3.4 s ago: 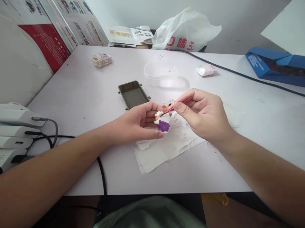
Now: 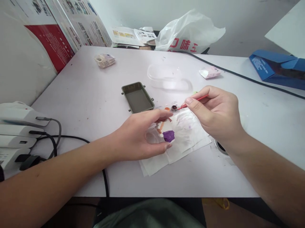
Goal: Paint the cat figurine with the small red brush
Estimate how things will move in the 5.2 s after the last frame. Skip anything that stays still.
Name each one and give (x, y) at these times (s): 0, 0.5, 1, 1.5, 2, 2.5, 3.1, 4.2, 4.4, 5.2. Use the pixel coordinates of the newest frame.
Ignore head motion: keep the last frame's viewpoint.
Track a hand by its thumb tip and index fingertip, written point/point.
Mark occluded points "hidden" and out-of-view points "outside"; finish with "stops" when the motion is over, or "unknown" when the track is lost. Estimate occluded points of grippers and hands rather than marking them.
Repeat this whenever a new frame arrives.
painted cat figurine: (166, 130) (166, 130) (166, 130) (165, 135) (165, 132) (169, 129) (152, 103) (164, 123) stops
small red paintbrush: (192, 103) (191, 103) (190, 102) (187, 101) (186, 102) (188, 101) (189, 101) (180, 105) (180, 105) (177, 110)
left hand: (168, 144)/(174, 118) (168, 143)/(173, 119) (168, 143)/(175, 121) (168, 147)/(172, 126) (168, 144)/(173, 115) (171, 149)/(178, 111) (148, 94)/(167, 106) (166, 134)/(166, 116) stops
right hand: (185, 100)/(189, 103) (185, 100)/(189, 103) (184, 99)/(188, 102) (179, 99)/(184, 102) (180, 100)/(184, 102) (181, 99)/(185, 101) (181, 98)/(186, 101) (173, 104)/(173, 107) (174, 102)/(175, 106) (169, 113)/(173, 111)

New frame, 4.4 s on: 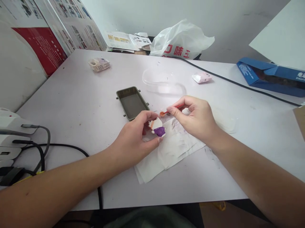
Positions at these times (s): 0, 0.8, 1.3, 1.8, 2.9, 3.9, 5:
small red paintbrush: (174, 110) (171, 116) (174, 116) (175, 117) (178, 116) (172, 117) (174, 118)
right hand: (169, 107)/(170, 111) (164, 119)/(168, 116) (167, 118)/(170, 117) (168, 119)/(170, 119) (172, 117)/(175, 119) (166, 119)/(170, 119) (167, 121)/(171, 118)

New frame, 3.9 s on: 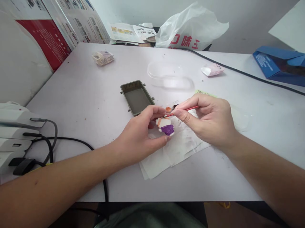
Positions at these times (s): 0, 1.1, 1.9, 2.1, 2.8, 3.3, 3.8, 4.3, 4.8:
small red paintbrush: (179, 112) (182, 112) (181, 113) (183, 114) (189, 107) (182, 105) (182, 105) (188, 110) (178, 114)
right hand: (173, 114)/(178, 113) (174, 116)/(179, 113) (175, 116)/(179, 115) (176, 116)/(180, 115) (181, 108)/(185, 109) (176, 105)/(178, 107) (176, 103)/(178, 106) (178, 109)/(183, 109) (169, 116)/(176, 118)

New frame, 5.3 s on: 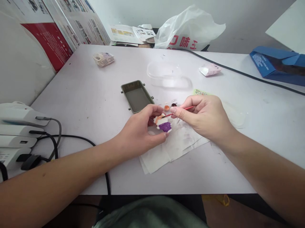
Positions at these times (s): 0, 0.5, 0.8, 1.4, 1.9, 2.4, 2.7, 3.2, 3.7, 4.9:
small red paintbrush: (178, 112) (183, 110) (176, 113) (180, 114) (182, 113) (177, 116) (175, 117) (179, 116) (184, 115) (181, 105)
left hand: (166, 133)/(166, 114) (167, 134)/(166, 114) (167, 134)/(166, 114) (167, 133)/(166, 114) (166, 133)/(166, 114) (168, 133)/(168, 115) (169, 134)/(168, 115) (170, 133)/(168, 114) (168, 133)/(168, 114) (165, 133)/(158, 120)
right hand: (169, 110)/(178, 117) (173, 106)/(183, 115) (168, 109)/(177, 117) (170, 109)/(183, 120) (172, 112)/(183, 117) (167, 118)/(174, 117) (167, 118)/(173, 119) (173, 116)/(171, 120) (175, 116)/(175, 118) (176, 106)/(174, 108)

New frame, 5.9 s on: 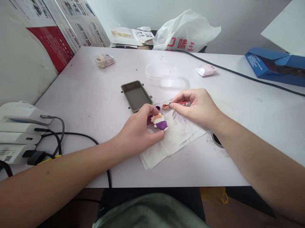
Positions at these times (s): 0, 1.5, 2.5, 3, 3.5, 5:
small red paintbrush: (177, 104) (181, 106) (172, 117) (171, 117) (172, 115) (171, 118)
right hand: (171, 106)/(171, 107) (173, 108)/(176, 108) (162, 121)/(164, 120) (161, 121)/(163, 120) (163, 120)/(164, 119) (164, 120)/(165, 120)

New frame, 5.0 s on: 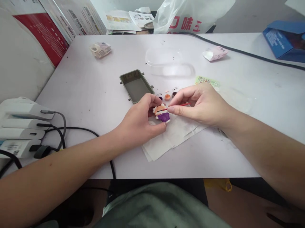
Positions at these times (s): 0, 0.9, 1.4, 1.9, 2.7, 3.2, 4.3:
small red paintbrush: (174, 108) (178, 108) (181, 107) (180, 108) (182, 106) (183, 107) (181, 94)
right hand: (167, 111)/(168, 110) (174, 110)/(170, 112) (177, 109)/(175, 111) (174, 110)/(172, 112) (178, 108)/(176, 111) (180, 108)/(178, 112) (176, 96)/(175, 99)

